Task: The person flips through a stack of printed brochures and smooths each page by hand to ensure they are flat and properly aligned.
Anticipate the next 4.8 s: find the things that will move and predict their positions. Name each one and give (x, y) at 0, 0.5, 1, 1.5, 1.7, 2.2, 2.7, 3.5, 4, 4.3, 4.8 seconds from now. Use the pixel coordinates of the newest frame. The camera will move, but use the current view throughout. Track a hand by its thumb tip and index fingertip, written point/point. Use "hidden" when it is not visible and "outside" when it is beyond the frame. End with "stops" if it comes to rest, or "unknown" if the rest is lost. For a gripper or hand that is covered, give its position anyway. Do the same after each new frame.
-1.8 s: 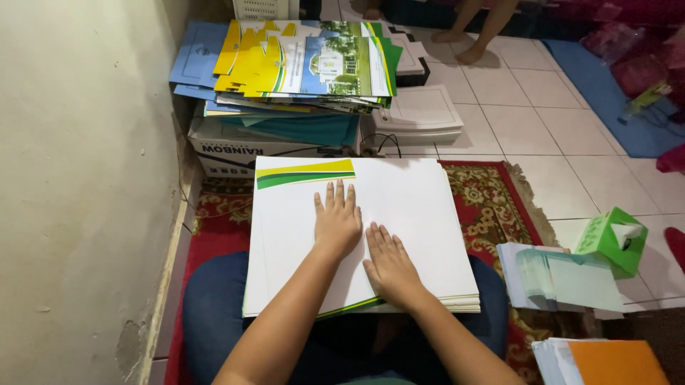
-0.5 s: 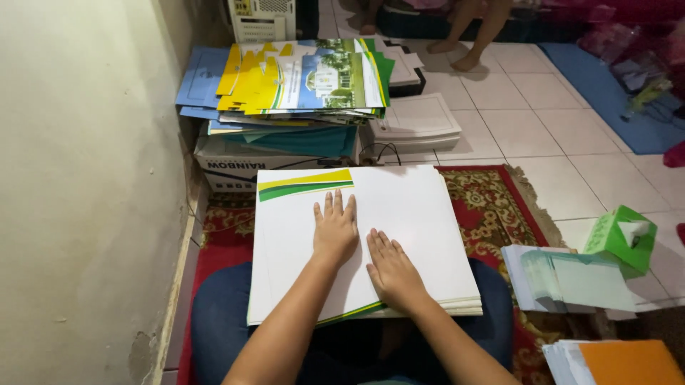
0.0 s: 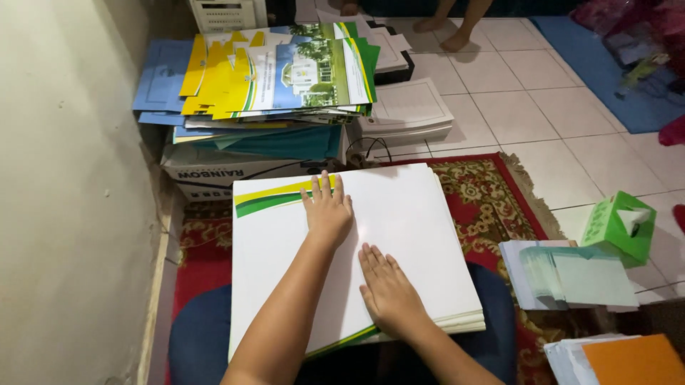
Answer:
white brochure folder with green and yellow stripes: (295, 264) (299, 265) (302, 254) (313, 252) (308, 254) (342, 235) (326, 15) (305, 74) stops
left hand: (347, 196)/(336, 175) (350, 205)/(343, 183) (359, 251)/(351, 223) (353, 249)/(343, 223) (355, 249)/(343, 223) (334, 235)/(323, 199) (340, 218)/(322, 200) (335, 224)/(323, 204) (339, 227)/(328, 206) (345, 233)/(340, 210) (345, 232)/(341, 209)
right hand: (363, 286)/(363, 250) (365, 287)/(373, 253) (367, 270)/(371, 259) (377, 259)/(373, 251) (368, 262)/(368, 254) (392, 268)/(392, 245) (335, 64)/(322, 42) (406, 246)/(408, 217) (491, 288)/(489, 275) (475, 268)/(475, 259) (455, 267)/(467, 259)

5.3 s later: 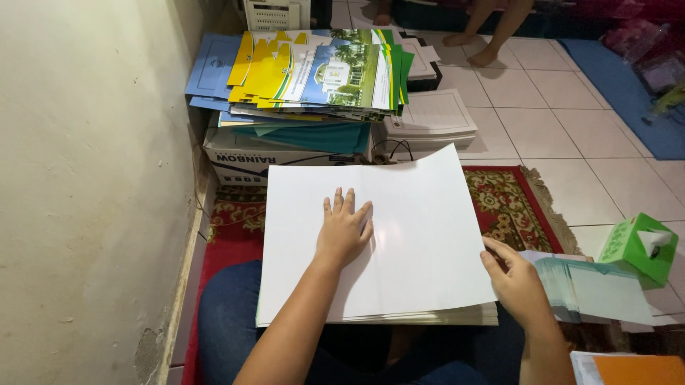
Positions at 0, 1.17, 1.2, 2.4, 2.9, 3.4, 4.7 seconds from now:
white brochure folder with green and yellow stripes: (372, 235) (323, 240) (323, 240) (334, 243) (321, 240) stops
left hand: (369, 223)/(369, 202) (261, 203)/(273, 203) (267, 207)/(273, 206) (285, 232)/(269, 209) (377, 210)/(372, 187) stops
right hand: (485, 255)/(485, 243) (389, 266)/(385, 245) (389, 266)/(385, 245) (393, 265)/(388, 243) (381, 272)/(387, 240) stops

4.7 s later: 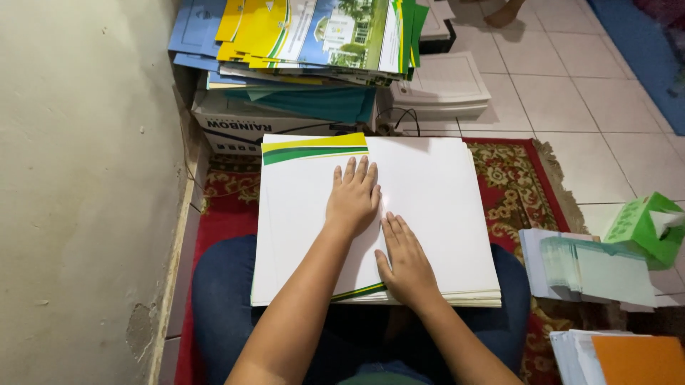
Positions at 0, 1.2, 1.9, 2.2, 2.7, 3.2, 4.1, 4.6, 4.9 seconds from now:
left hand: (378, 188)/(374, 166) (368, 191)/(367, 168) (366, 193)/(370, 169) (371, 183)/(361, 163) (370, 178)/(357, 159) (368, 181)/(359, 168) (369, 183)/(361, 170) (370, 183)/(362, 169) (367, 179)/(362, 163)
right hand: (377, 252)/(383, 220) (373, 256)/(383, 220) (365, 235)/(375, 205) (358, 193)/(358, 162) (356, 167)/(356, 139) (368, 229)/(375, 200) (369, 227)/(375, 199) (369, 227)/(375, 199) (368, 235)/(377, 205)

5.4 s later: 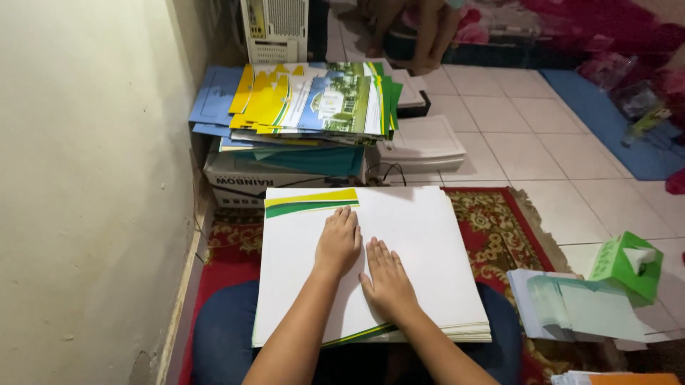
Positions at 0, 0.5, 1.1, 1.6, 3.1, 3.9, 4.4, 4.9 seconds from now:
left hand: (358, 228)/(353, 213) (357, 228)/(352, 212) (357, 230)/(353, 211) (354, 218)/(351, 200) (361, 212)/(347, 194) (361, 215)/(349, 199) (362, 203)/(353, 186) (369, 225)/(353, 204)
right hand: (363, 273)/(371, 243) (361, 270)/(370, 242) (361, 272)/(368, 240) (355, 206)/(354, 185) (368, 270)/(368, 243) (366, 252)/(362, 222) (373, 299)/(375, 267) (373, 300)/(374, 266)

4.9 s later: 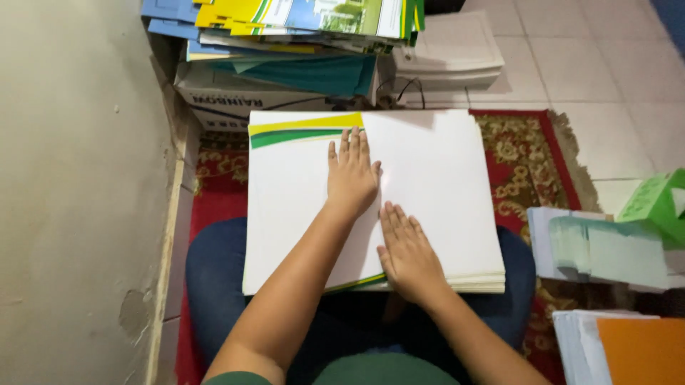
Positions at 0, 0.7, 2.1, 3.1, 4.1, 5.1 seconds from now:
white brochure folder with green and yellow stripes: (315, 199) (317, 198) (313, 198) (319, 199) (319, 197) outside
left hand: (379, 163)/(362, 136) (369, 150)/(351, 126) (378, 145)/(361, 117) (366, 161)/(348, 134) (377, 173)/(372, 139) (353, 184)/(341, 146)
right hand: (378, 247)/(382, 210) (358, 137)/(355, 108) (378, 242)/(385, 205) (357, 147)/(354, 121) (390, 206)/(388, 192) (345, 160)/(328, 142)

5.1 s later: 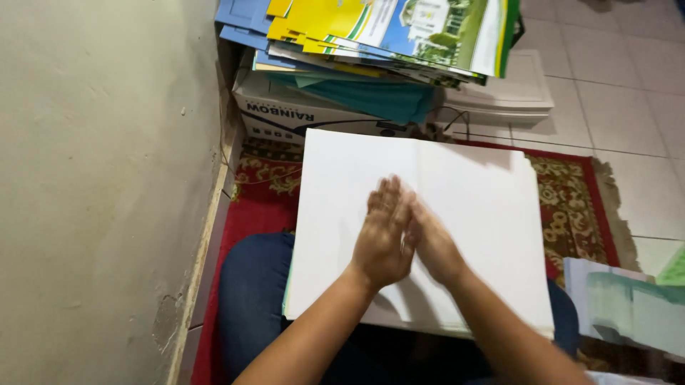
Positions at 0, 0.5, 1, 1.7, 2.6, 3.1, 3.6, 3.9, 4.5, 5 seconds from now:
white brochure folder with green and golden stripes: (417, 230) (417, 230) (417, 230) (426, 238) (408, 225) (364, 237) (366, 238) (366, 236) (360, 239) (359, 236)
left hand: (416, 232)/(411, 191) (436, 227)/(466, 211) (438, 236)/(432, 206) (433, 233)/(424, 203) (353, 191)/(375, 178) (250, 211)/(260, 194) (242, 251)/(243, 238) (351, 254)/(363, 240) (423, 213)/(420, 218) (414, 198)/(413, 205)
right hand: (415, 208)/(395, 184) (420, 327)/(439, 243) (503, 258)/(527, 243) (530, 265)/(543, 256) (469, 270)/(451, 235) (452, 258)/(457, 232) (428, 272)/(442, 235) (431, 271)/(444, 235) (430, 270)/(442, 235) (406, 227)/(405, 194)

